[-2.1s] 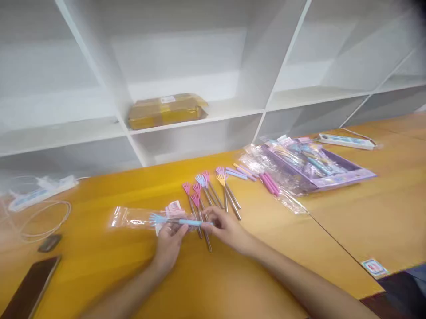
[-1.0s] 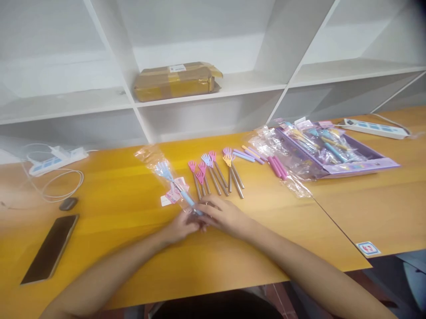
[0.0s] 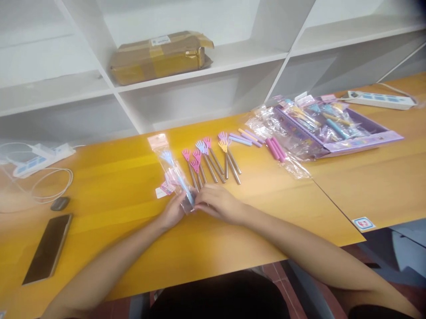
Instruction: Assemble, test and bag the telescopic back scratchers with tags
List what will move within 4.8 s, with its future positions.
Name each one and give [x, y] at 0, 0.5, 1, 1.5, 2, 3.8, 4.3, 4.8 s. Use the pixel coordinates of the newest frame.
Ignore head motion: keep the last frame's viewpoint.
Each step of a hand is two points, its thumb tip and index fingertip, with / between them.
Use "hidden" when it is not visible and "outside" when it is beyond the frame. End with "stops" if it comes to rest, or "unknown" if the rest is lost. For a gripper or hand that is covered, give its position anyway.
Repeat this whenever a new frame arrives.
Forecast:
blue back scratcher in clear bag: [177, 175] [177, 173] [179, 176] [170, 182] [175, 181] hidden [172, 200] [176, 213]
pink and white paper tag: [174, 174] [174, 174] [174, 174] [174, 174] [174, 174] [174, 174] [175, 175] [186, 167]
left hand: [186, 191]/[196, 196] [190, 198]/[193, 208] [198, 209]/[202, 208] [200, 210]/[208, 201] [200, 213]/[199, 207] unknown
right hand: [195, 208]/[196, 207] [195, 207]/[195, 205] [194, 207]/[196, 196] [194, 208]/[195, 195] [193, 208]/[206, 211] [195, 219]/[200, 220] [182, 186]/[185, 179] [187, 170]/[193, 175]

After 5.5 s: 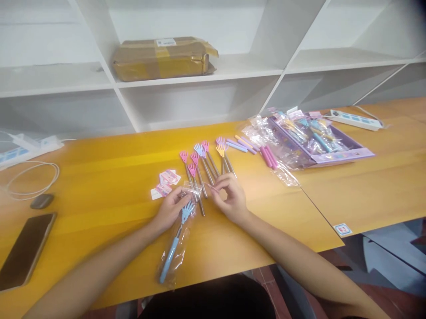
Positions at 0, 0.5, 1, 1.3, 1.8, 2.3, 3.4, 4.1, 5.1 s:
blue back scratcher in clear bag: [178, 237] [182, 240] [184, 241] [184, 242] [185, 243] [186, 243] [187, 243] [183, 252] [185, 241]
pink and white paper tag: [210, 187] [198, 199] [201, 195] [203, 193] [199, 200] [197, 200] [210, 192] [214, 181] [203, 186]
left hand: [191, 195]/[192, 198] [196, 204]/[196, 187] [197, 207]/[195, 185] [198, 209]/[195, 184] [197, 209]/[193, 183] [198, 209]/[194, 183] [198, 213]/[195, 183] [194, 219]/[206, 192] [181, 194]/[197, 182]
right hand: [211, 190]/[214, 191] [200, 201]/[203, 203] [203, 196]/[204, 197] [205, 195]/[207, 196] [200, 205]/[202, 205] [198, 205]/[201, 206] [208, 194]/[210, 196] [213, 185]/[211, 186] [207, 190]/[200, 182]

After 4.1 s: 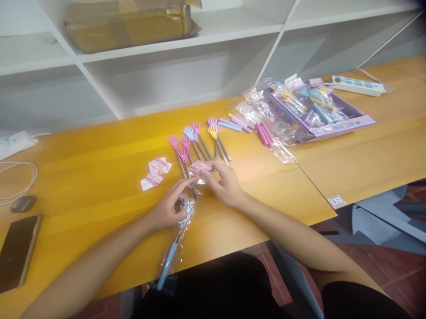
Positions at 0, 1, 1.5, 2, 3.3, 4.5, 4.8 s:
blue back scratcher in clear bag: [176, 241] [176, 231] [176, 233] [176, 233] [178, 240] [181, 236] [181, 236]
pink and white paper tag: [200, 167] [189, 174] [189, 178] [187, 182] [189, 188] [186, 185] [186, 184]
left hand: [187, 207]/[197, 178] [168, 184]/[187, 170] [168, 184]/[188, 171] [167, 184]/[188, 171] [188, 195]/[187, 166] [190, 192]/[193, 183] [190, 193]/[191, 182]
right hand: [203, 171]/[201, 172] [198, 177]/[189, 169] [197, 179]/[190, 175] [197, 182]/[186, 177] [195, 180]/[196, 182] [193, 188]/[193, 187] [192, 189]/[190, 188]

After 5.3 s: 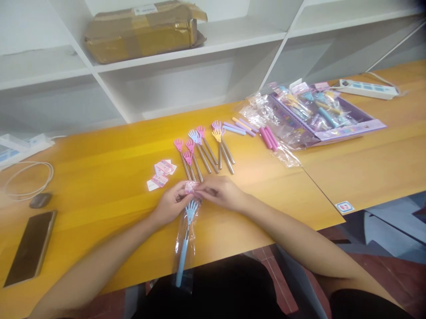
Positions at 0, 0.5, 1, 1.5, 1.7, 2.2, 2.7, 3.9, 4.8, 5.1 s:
blue back scratcher in clear bag: [186, 237] [185, 231] [188, 234] [190, 234] [192, 232] [192, 230] [183, 222] [324, 105] stops
pink and white paper tag: [190, 187] [187, 181] [187, 184] [186, 183] [184, 182] [183, 181] [170, 174] hidden hidden hidden
yellow-claw metal back scratcher: [219, 147] [219, 147] [219, 147] [219, 147] [219, 147] [219, 147] [219, 147] [219, 147] [219, 147] [231, 135]
left hand: [194, 195]/[197, 187] [188, 186]/[187, 184] [188, 186]/[188, 185] [185, 184]/[188, 183] [183, 183]/[186, 182] [178, 181]/[183, 181] [166, 176]/[168, 173] [184, 186]/[190, 192] [189, 192]/[192, 199] [189, 193]/[193, 200]
right hand: [197, 194]/[195, 193] [198, 194]/[189, 191] [200, 193]/[185, 187] [200, 194]/[184, 187] [201, 192]/[185, 187] [204, 188]/[192, 188] [190, 238]/[193, 228] [347, 85]/[336, 90] [223, 151]/[230, 155] [233, 144]/[235, 149]

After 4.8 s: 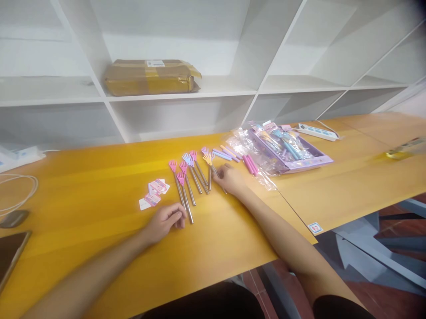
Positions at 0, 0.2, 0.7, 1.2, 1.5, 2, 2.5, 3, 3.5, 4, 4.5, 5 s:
yellow-claw metal back scratcher: [209, 169] [220, 160] [236, 137] [218, 140] [224, 132] [195, 243] [232, 201] [225, 186] [227, 190] [228, 196] stops
yellow handle sleeve: [228, 151] [228, 151] hidden hidden hidden [186, 219] [175, 204] [177, 204] [182, 211] stops
left hand: [182, 211]/[185, 219] [182, 212]/[185, 220] [184, 214]/[186, 221] [183, 217]/[187, 224] [184, 213]/[187, 213] [189, 218]/[193, 206] [178, 206]/[177, 216] [180, 205]/[182, 208] [187, 212]/[190, 210] [185, 213]/[192, 204] stops
right hand: [214, 174]/[220, 177] [223, 168]/[224, 173] [237, 146]/[238, 148] [220, 147]/[224, 147] [225, 139]/[228, 140] [184, 221]/[182, 215] [219, 192]/[204, 200] [216, 179]/[209, 189] [211, 185]/[207, 200] [213, 191]/[210, 210] stops

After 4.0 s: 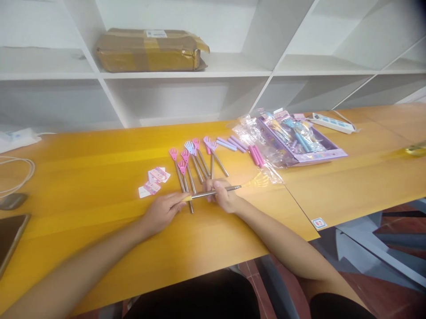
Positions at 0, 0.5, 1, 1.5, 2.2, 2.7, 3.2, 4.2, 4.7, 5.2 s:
yellow-claw metal back scratcher: [231, 188] [230, 190] [230, 189] [232, 196] [211, 175] [211, 177] [204, 183] [195, 192] [188, 187] [168, 150]
yellow handle sleeve: [182, 201] [182, 200] [181, 200] [181, 206] [171, 191] [169, 191] [171, 194] [170, 198] [155, 185] [127, 158]
left hand: [184, 202]/[191, 194] [183, 203]/[193, 195] [182, 203]/[192, 196] [184, 207]/[194, 199] [176, 191]/[180, 187] [171, 192]/[172, 190] [172, 195]/[175, 194] [173, 201]/[178, 199] [161, 195]/[176, 191] [127, 166]/[140, 155]
right hand: [215, 182]/[210, 201] [214, 183]/[210, 200] [213, 183]/[211, 201] [213, 188]/[211, 206] [245, 149]/[235, 156] [221, 162]/[219, 169] [210, 175]/[208, 181] [203, 186]/[198, 191] [195, 189]/[191, 173] [197, 150]/[182, 146]

